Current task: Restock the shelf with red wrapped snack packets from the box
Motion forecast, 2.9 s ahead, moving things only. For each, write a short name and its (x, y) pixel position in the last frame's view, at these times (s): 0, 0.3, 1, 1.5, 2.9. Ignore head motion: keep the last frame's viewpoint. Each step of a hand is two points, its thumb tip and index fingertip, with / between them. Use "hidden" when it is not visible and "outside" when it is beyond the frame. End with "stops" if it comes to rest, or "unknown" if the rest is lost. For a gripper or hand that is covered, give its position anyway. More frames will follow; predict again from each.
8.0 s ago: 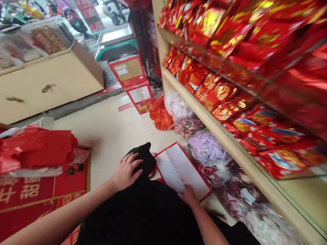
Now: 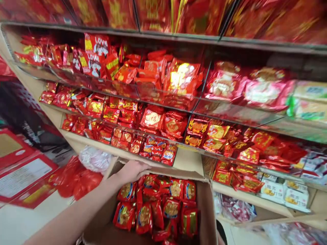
open cardboard box of snacks: (156, 208) (152, 214) (149, 218) stops
red snack packet with gold and blue label: hidden hidden hidden (179, 197) (179, 212)
left hand: (147, 173)/(151, 170) (144, 171)/(148, 167) (151, 199)/(159, 189) (178, 189)/(174, 190) (167, 187)/(167, 194)

